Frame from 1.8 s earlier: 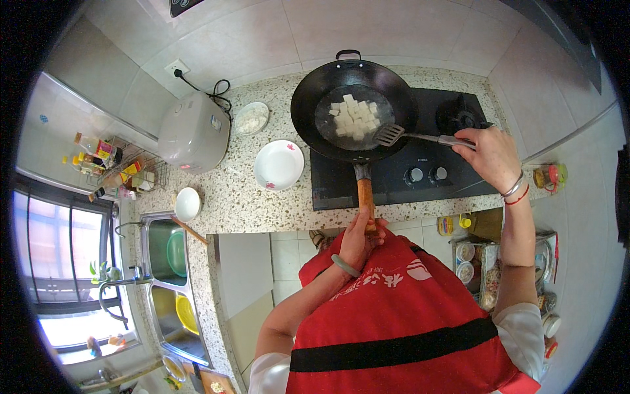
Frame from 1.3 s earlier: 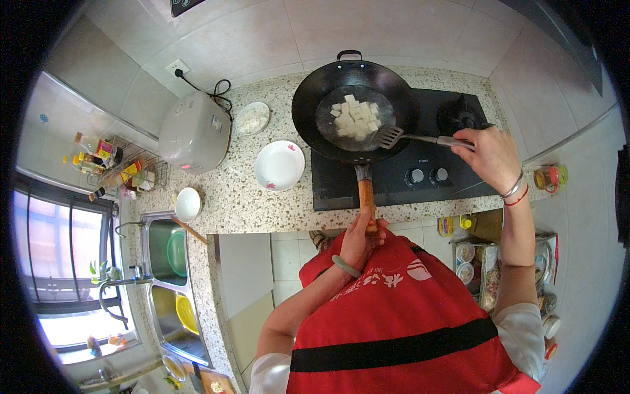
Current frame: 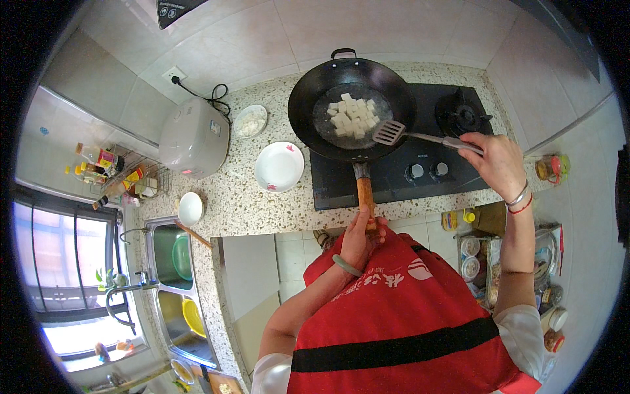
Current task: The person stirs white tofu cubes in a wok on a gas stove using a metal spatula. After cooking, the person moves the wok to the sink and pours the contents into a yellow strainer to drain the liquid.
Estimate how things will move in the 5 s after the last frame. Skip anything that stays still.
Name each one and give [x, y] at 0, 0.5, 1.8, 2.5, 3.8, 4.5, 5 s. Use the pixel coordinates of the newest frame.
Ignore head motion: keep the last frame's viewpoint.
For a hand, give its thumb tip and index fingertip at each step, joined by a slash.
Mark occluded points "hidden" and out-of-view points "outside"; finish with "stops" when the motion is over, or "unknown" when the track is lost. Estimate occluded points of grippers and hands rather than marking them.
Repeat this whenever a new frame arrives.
right hand: [465, 151]/[467, 140] [462, 150]/[466, 138] [458, 150]/[461, 141] [456, 150]/[460, 141] [452, 148]/[456, 142] stops

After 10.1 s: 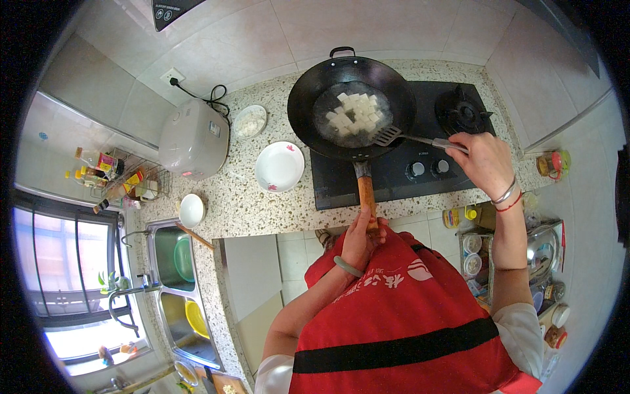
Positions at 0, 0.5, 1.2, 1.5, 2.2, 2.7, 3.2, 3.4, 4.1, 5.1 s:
slotted metal spatula: [418, 139] [416, 138] [415, 137] [414, 137] [414, 137] [414, 137] [414, 136] [413, 136] [411, 135] [378, 112]

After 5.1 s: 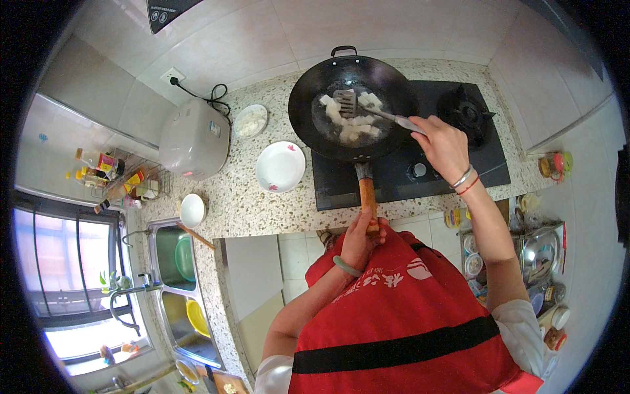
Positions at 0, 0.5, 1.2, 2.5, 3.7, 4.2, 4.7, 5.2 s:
slotted metal spatula: [380, 113] [423, 118] [397, 134] [418, 98] [422, 118] [416, 114] [403, 117] [398, 122]
right hand: [418, 135]/[416, 120] [457, 136]/[457, 124] [424, 149]/[428, 142] [453, 125]/[453, 113] [458, 143]/[460, 132] [458, 142]/[457, 128] [447, 147]/[444, 132] [445, 152]/[442, 137]

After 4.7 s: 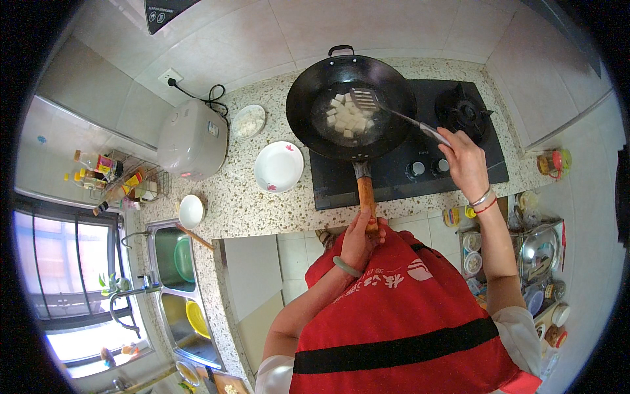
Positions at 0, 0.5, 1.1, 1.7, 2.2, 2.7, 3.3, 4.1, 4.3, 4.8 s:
slotted metal spatula: [401, 115] [396, 121] [397, 122] [402, 116] [402, 117] [401, 119] [399, 122] [416, 112] [416, 115] [408, 129]
left hand: [365, 208]/[372, 218] [364, 208]/[372, 218] [363, 208]/[372, 218] [363, 208]/[372, 218] [364, 208]/[372, 217] [364, 208]/[372, 218] [363, 209]/[375, 205] stops
right hand: [445, 145]/[442, 130] [443, 150]/[440, 135] [443, 152]/[440, 137] [446, 148]/[445, 133] [444, 148]/[442, 134] [442, 151]/[441, 136] [440, 158]/[439, 143] [454, 151]/[457, 138] [454, 153]/[457, 140] [449, 159]/[450, 144]

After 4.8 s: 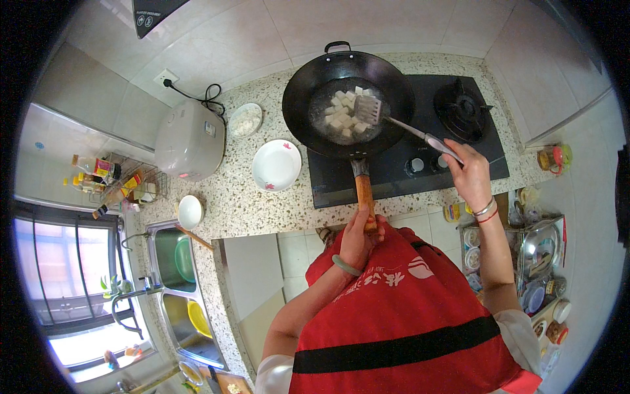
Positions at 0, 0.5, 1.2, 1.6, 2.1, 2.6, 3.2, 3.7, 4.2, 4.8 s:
slotted metal spatula: [407, 126] [405, 125] [414, 125] [404, 120] [418, 133] [416, 115] [406, 118] [405, 120] [407, 132] [419, 123]
right hand: [448, 156]/[449, 141] [446, 154]/[446, 140] [456, 155]/[454, 140] [449, 153]/[448, 137] [463, 160]/[460, 144] [457, 148]/[458, 132] [447, 149]/[446, 134] [446, 155]/[444, 140] [442, 157]/[442, 144] [458, 153]/[460, 140]

